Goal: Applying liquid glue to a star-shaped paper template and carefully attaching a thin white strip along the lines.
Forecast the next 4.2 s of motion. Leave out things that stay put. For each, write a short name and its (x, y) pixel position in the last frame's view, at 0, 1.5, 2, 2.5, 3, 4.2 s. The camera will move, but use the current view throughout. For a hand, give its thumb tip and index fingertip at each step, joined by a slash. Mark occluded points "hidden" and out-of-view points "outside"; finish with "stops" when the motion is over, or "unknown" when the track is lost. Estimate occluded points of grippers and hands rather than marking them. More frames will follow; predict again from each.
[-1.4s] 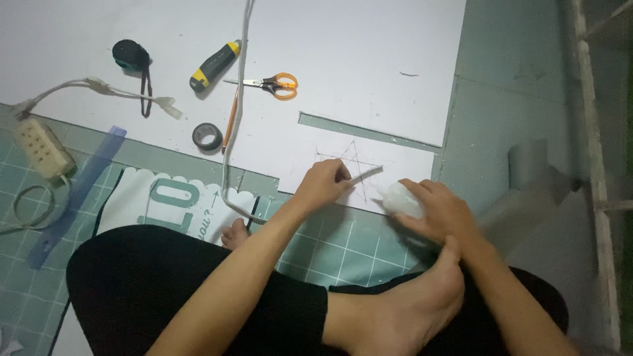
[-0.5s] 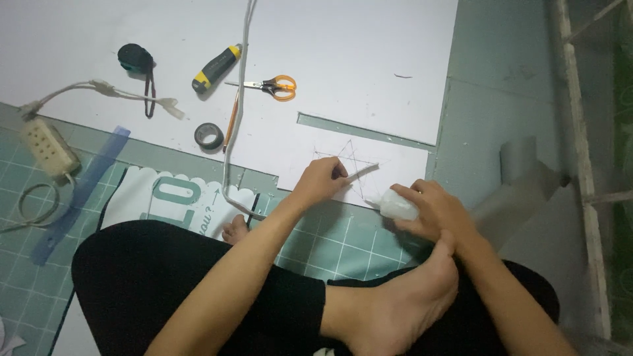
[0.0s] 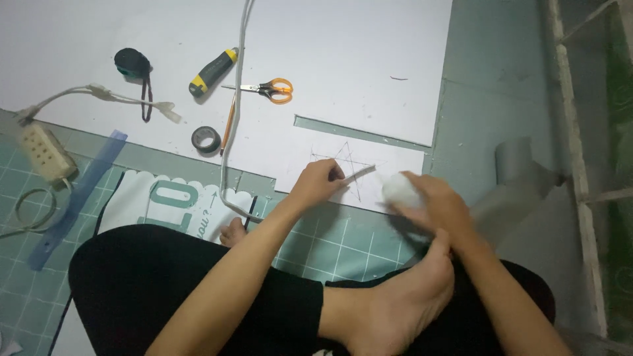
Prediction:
white plastic glue bottle: (401, 191) (478, 159) stops
long thin white flexible strip: (224, 197) (226, 190) (238, 186) (244, 186) (253, 185) (258, 190)
left hand: (343, 185)/(340, 178) (338, 187)/(337, 180) (343, 189)/(341, 184) (349, 190)/(344, 188) (361, 194)/(361, 196) (361, 201)/(349, 190)
right hand: (395, 209)/(404, 172) (371, 168)/(363, 169) stops

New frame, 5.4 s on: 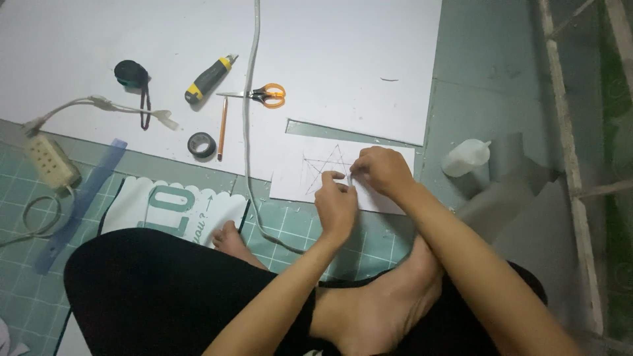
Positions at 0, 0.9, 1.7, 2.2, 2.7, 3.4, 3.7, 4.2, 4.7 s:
left hand: (348, 191)/(342, 179) (339, 185)/(335, 175) (341, 183)/(345, 176) (354, 177)/(358, 170) (354, 186)/(355, 173) (357, 186)/(356, 171) (356, 186)/(356, 172) (354, 184)/(356, 173) (356, 180)/(356, 174)
right hand: (366, 169)/(354, 173) (365, 200)/(365, 193) (361, 201)/(359, 199) stops

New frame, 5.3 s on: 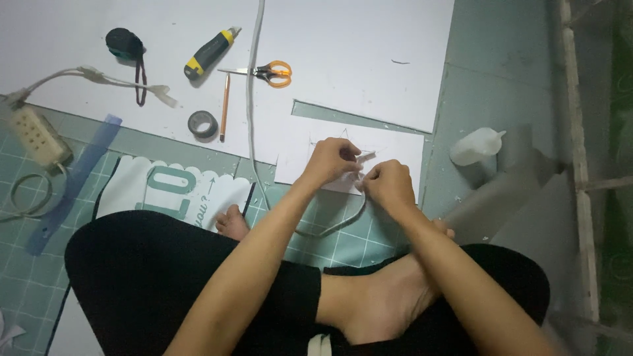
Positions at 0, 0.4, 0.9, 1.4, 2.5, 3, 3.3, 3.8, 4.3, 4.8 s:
right hand: (368, 186)/(365, 187) (367, 186)/(364, 185) (364, 182)/(364, 184) (365, 185)/(363, 186) (370, 173)/(369, 172) (365, 180)/(364, 172) (363, 183)/(360, 179) stops

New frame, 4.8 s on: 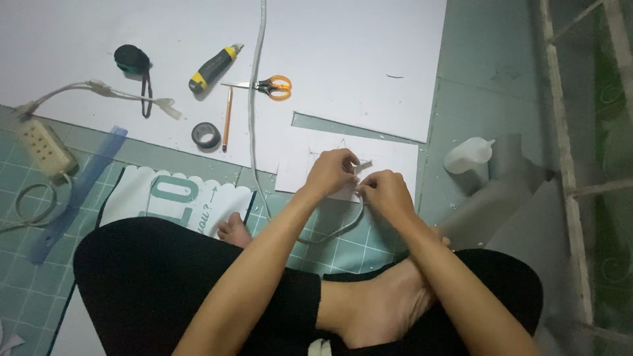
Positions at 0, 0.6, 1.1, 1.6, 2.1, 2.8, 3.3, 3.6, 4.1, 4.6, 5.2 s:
left hand: (353, 182)/(356, 165) (355, 181)/(350, 167) (350, 177)/(354, 164) (351, 186)/(351, 164) (350, 185)/(349, 168) (352, 183)/(349, 170) (365, 134)/(361, 141) (362, 134)/(358, 141) (355, 133)/(358, 142) (349, 121)/(367, 139) (349, 121)/(370, 136)
right hand: (363, 191)/(360, 189) (385, 179)/(378, 179) (383, 177)/(379, 176) (368, 188)/(367, 184) (359, 196)/(360, 193) (372, 166)/(365, 166) (371, 149)/(357, 155) (373, 150)/(359, 159) (359, 172)/(363, 159) (379, 156)/(382, 146) (388, 154)/(385, 148)

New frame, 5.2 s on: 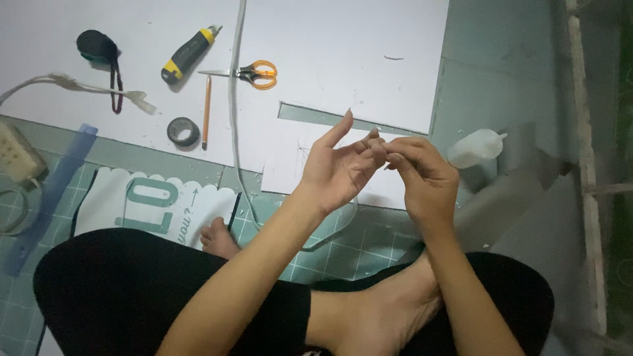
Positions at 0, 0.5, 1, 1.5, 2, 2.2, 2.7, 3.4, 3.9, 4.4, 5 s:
left hand: (345, 113)/(370, 131) (345, 115)/(378, 124) (350, 116)/(389, 119) (354, 119)/(396, 117) (357, 121)/(399, 117) (359, 124)/(402, 116) (413, 159)/(436, 131) (422, 168)/(427, 140) (425, 171)/(429, 136) (388, 135)/(413, 121) (368, 119)/(366, 125)
right hand: (389, 153)/(385, 146) (409, 147)/(397, 143) (417, 147)/(403, 147) (422, 145)/(409, 146) (422, 147)/(410, 150) (428, 145)/(414, 140) (433, 145)/(459, 127) (414, 144)/(437, 127) (415, 141)/(440, 124) (419, 142)/(445, 121) (416, 132)/(428, 119)

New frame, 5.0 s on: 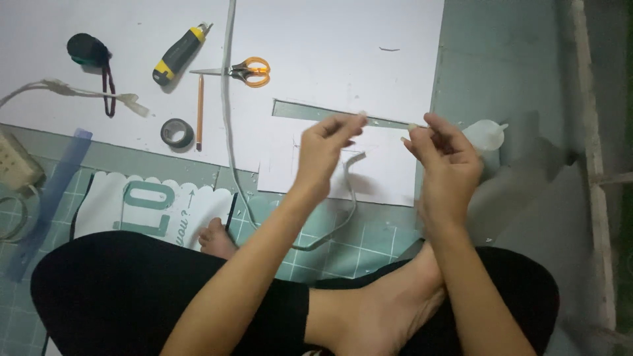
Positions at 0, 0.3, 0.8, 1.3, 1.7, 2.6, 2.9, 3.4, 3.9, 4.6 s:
left hand: (364, 118)/(363, 123) (339, 99)/(339, 104) (333, 111)/(336, 114) (311, 136)/(315, 139) (315, 130)/(319, 135) (343, 174)/(355, 149) (339, 167)/(359, 149) (342, 158)/(350, 147) (348, 177)/(356, 152) (359, 197)/(360, 150)
right hand: (413, 129)/(426, 116) (399, 138)/(411, 129) (370, 167)/(370, 162) (359, 172)/(361, 163) (357, 174)/(357, 166) (359, 174)/(359, 169) (360, 179)/(359, 172) (362, 174)/(364, 171) (379, 152)/(373, 151) (366, 153)/(362, 150)

